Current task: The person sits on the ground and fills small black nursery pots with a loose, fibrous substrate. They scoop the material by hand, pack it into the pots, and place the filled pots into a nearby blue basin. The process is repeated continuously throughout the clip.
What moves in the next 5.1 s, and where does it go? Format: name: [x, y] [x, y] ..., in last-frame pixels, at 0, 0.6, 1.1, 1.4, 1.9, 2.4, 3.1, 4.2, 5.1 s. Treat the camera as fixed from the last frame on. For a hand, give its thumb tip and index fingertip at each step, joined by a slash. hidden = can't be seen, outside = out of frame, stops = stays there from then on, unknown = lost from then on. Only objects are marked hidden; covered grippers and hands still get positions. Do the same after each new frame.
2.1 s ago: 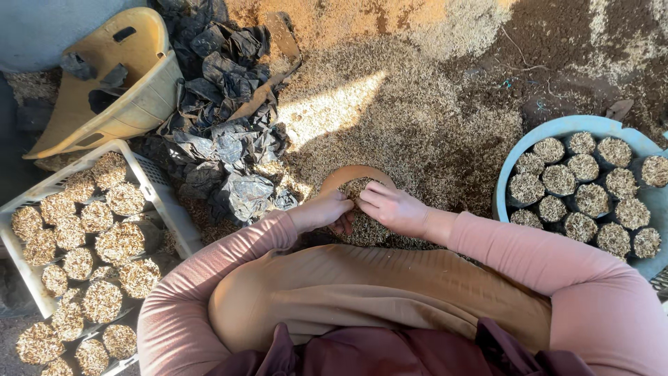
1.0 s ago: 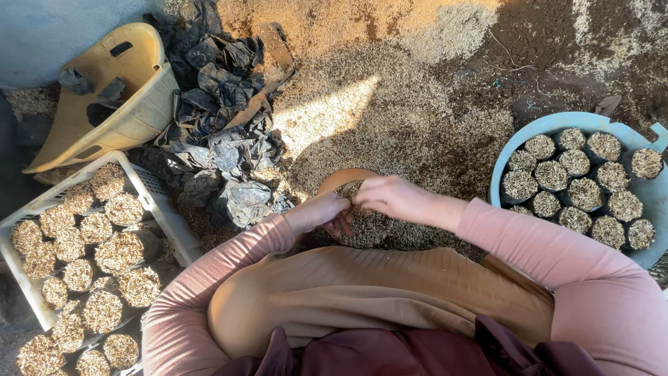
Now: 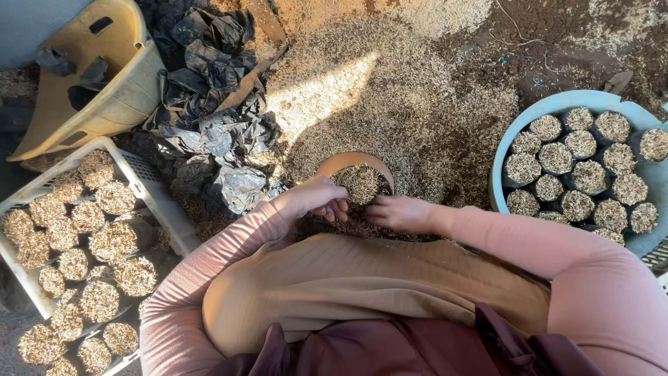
black nursery pot filled with substrate: [359, 185] [346, 180] [347, 184] [347, 181] [354, 185] stops
right hand: [389, 223]/[367, 219] [367, 198]/[351, 191] [356, 184]/[344, 180] [368, 200]/[352, 193] [367, 182]/[357, 174] [367, 199]/[350, 189] [371, 194]/[357, 191] [365, 201]/[349, 191] [364, 177]/[365, 165]

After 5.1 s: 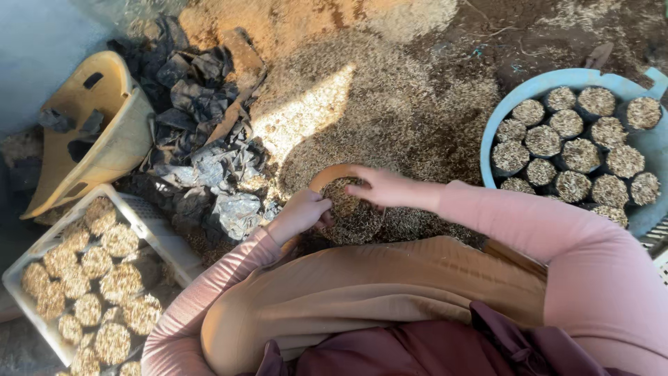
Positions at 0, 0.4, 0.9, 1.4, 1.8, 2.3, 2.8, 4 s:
black nursery pot filled with substrate: [341, 197] [353, 193] [619, 131] [652, 140] [640, 145] stops
left hand: [330, 202]/[328, 217] [347, 195]/[342, 211] [403, 212]/[391, 217] [354, 216]/[344, 215] [356, 222]/[343, 222] [355, 221]/[340, 220] [242, 160]/[237, 169] [233, 158]/[232, 160]
right hand: [350, 189]/[351, 177] [361, 185]/[367, 189] [652, 136]/[640, 139] outside/[666, 150] [657, 150]/[667, 159] [666, 150]/[665, 161] [568, 118]/[570, 114] [306, 186]/[302, 167]

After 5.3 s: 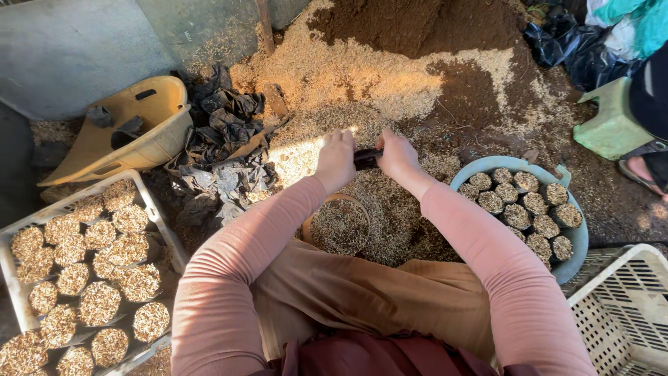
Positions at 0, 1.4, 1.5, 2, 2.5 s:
empty black plastic nursery bag: [365, 159] [288, 131] [285, 130] [290, 131] [296, 127]
left hand: [353, 162]/[350, 145] [272, 135]/[280, 135] [269, 134]/[277, 130] [275, 130]/[284, 123] [279, 128]/[288, 121]
right hand: [378, 156]/[382, 143] [325, 181]/[313, 176] [334, 173]/[327, 169] [301, 166]/[300, 170] [349, 161]/[349, 160]

